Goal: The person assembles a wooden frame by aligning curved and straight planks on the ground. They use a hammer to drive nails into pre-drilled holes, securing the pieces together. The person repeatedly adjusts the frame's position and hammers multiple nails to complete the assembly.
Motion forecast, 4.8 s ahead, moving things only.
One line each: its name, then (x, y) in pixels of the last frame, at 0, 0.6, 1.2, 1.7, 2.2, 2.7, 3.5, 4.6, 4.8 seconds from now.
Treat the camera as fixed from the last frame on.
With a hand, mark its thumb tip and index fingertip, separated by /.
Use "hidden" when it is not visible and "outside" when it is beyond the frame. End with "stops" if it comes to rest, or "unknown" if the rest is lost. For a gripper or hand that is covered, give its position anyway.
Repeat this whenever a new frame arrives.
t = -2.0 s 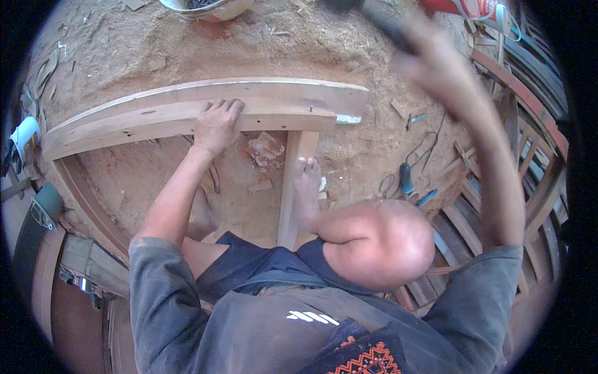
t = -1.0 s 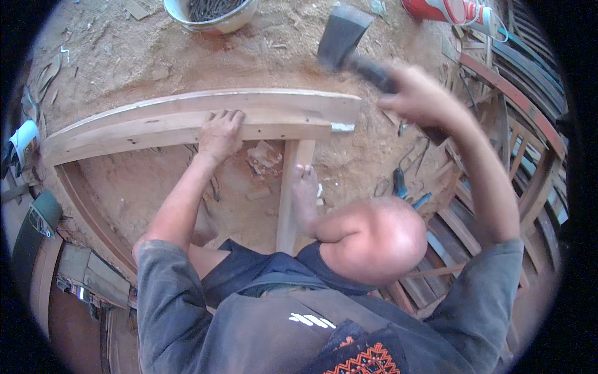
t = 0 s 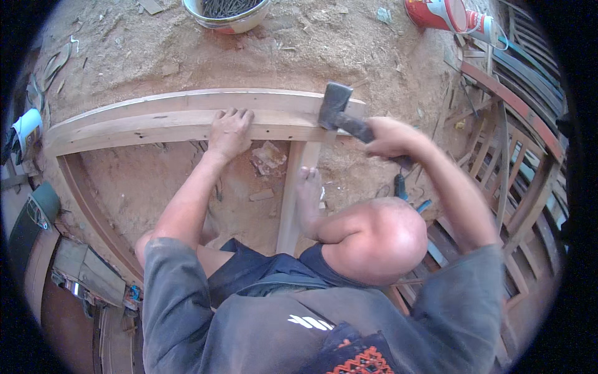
hatchet with dark handle: (348, 120) (350, 112) (370, 114) stops
wooden frame: (192, 127) (192, 127) (192, 127) (192, 127) (190, 126) (201, 108) (191, 57) (236, 44) (217, 47)
left hand: (241, 131)/(249, 116) (243, 130)/(248, 115) (142, 204)/(129, 191) (146, 254)/(137, 243) (86, 203)/(67, 203) (76, 187)/(72, 190) (73, 159)/(73, 160) (256, 75)/(265, 32) (278, 78)/(278, 45)
right hand: (366, 147)/(370, 134) (368, 149)/(368, 134) (343, 194)/(349, 190) (283, 252)/(295, 244) (288, 226)/(304, 218) (294, 217)/(309, 211) (283, 200)/(303, 199) (288, 186)/(312, 179) (286, 176)/(307, 168)

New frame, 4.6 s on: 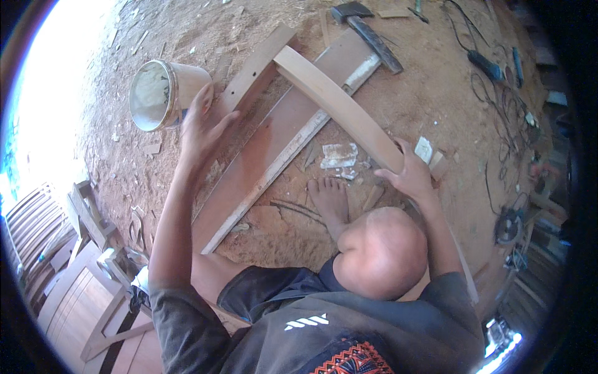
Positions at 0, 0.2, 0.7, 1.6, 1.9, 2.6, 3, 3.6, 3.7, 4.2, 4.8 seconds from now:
hatchet with dark handle: (365, 34) (365, 34) (365, 34) (361, 28) outside (376, 44) (395, 106) (380, 104) (380, 103) (381, 104) outside
wooden frame: (220, 112) (212, 128) (210, 145) (221, 154) (221, 133) (217, 144) (209, 157) (235, 123) (230, 128) (235, 119) (228, 155)
left hand: (235, 115)/(207, 87) (261, 98)/(235, 81) (261, 98)/(237, 87) (264, 100)/(241, 88) (374, 125)/(365, 111) (380, 119)/(366, 118) (244, 114)/(223, 94) (280, 53)/(270, 57) (276, 44)/(273, 52) (283, 48)/(283, 56) (259, 104)/(238, 91)
right hand: (380, 169)/(395, 140) (370, 162)/(382, 135) (376, 170)/(384, 141) (366, 51)/(376, 52) (382, 8)/(393, 15) (383, 82)/(397, 80) (386, 149)/(393, 152) (368, 140)/(374, 155) (366, 139)/(371, 155) (365, 142)/(369, 157) (326, 8)/(317, 26)

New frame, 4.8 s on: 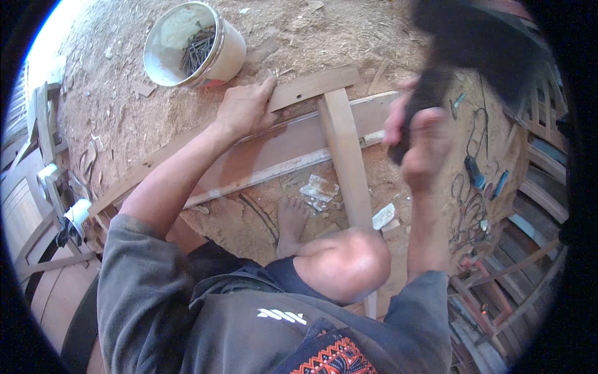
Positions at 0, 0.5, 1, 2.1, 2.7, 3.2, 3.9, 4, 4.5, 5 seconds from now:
hatchet with dark handle: (441, 70) (387, 50) (386, 142) (378, 169) (377, 135) (113, 163) (104, 172) (103, 172) (117, 197) (116, 234)
wooden frame: (215, 131) (213, 134) (214, 127) (246, 108) (193, 141) (124, 182) (138, 175) (138, 175) (135, 175) (125, 180)
left hand: (282, 112)/(268, 86) (284, 114)/(270, 87) (301, 110)/(282, 74) (317, 70)/(306, 70) (152, 206)/(145, 198) (105, 207)/(92, 190) (120, 175)/(124, 171) (120, 175)/(122, 170) (93, 207)/(95, 207) (139, 239)/(131, 228)
right hand: (426, 119)/(397, 106) (384, 95)/(384, 97) (363, 169)/(368, 178) (354, 192)/(359, 201) (351, 159)/(364, 154) (156, 159)/(159, 138) (139, 172)/(144, 157) (138, 172)/(144, 157) (136, 172)/(137, 156) (135, 228)/(146, 229)

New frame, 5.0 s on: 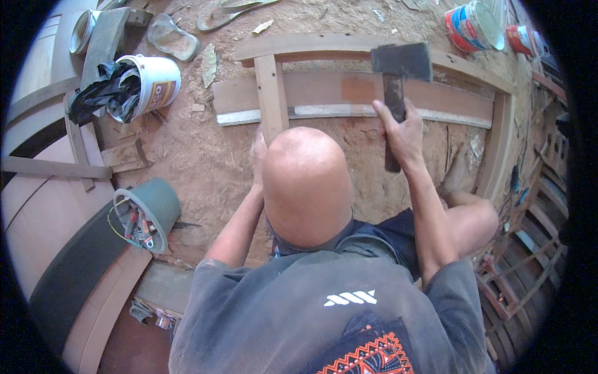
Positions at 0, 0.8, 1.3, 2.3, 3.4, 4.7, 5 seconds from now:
hatchet with dark handle: (394, 89) outside outside (376, 129) (383, 102) (383, 102) (373, 129)
wooden frame: (374, 46) (363, 49) (356, 47) (380, 49) (372, 52) (363, 48) (374, 49)
left hand: (298, 138)/(272, 121) (294, 126)/(266, 103) (294, 127)/(265, 103) (288, 129)/(260, 112) (290, 129)/(261, 110) (264, 84)/(235, 43) (266, 84)/(252, 43)
right hand: (375, 104)/(386, 114) (355, 20)/(354, 11) (372, 38)/(383, 28) (361, 150)/(373, 148) (386, 44)/(395, 40) (382, 58)/(382, 36) (366, 138)/(381, 131)

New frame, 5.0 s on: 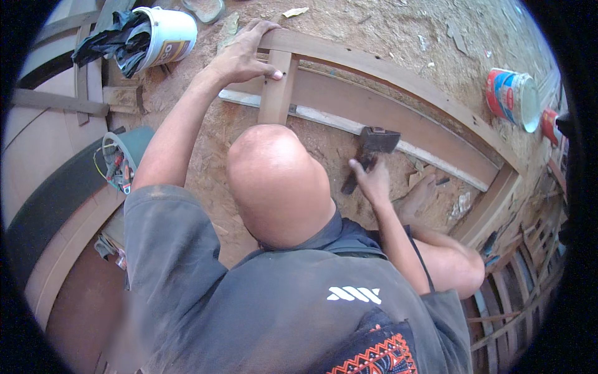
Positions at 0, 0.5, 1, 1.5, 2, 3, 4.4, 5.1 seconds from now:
hatchet with dark handle: (368, 152) (376, 125) (315, 15) (331, 17) (357, 128) (362, 139) stops
wooden frame: (402, 79) (398, 76) (387, 69) (385, 69) (405, 80) (430, 97) (442, 112) (440, 111)
left hand: (277, 74)/(278, 27) (281, 74)/(278, 25) (288, 76)/(261, 8) (289, 76)/(263, 10) (279, 74)/(275, 25) (361, 92)/(375, 44) (429, 107)/(436, 82) (452, 91)/(448, 90)
right hand: (359, 156)/(377, 154) (364, 142)/(374, 136) (363, 30)/(359, 15) (372, 42)/(369, 30) (338, 145)/(346, 145) (456, 114)/(448, 115) (521, 131)/(516, 130) (504, 89)/(502, 89)

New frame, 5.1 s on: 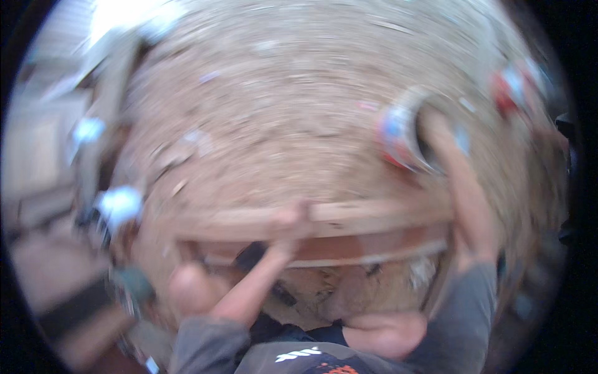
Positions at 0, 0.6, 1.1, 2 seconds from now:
wooden frame: (322, 218) (268, 226) (260, 222) (285, 224)
worn beige flip-flop: (177, 147) (177, 147) (177, 147) (159, 153)
left hand: (311, 202)/(311, 200) (323, 206)/(315, 208) (324, 198)/(319, 193) (140, 149)/(142, 155)
right hand: (424, 118)/(424, 118) (438, 123)/(440, 121) (405, 170)/(397, 161) (337, 196)/(330, 189)

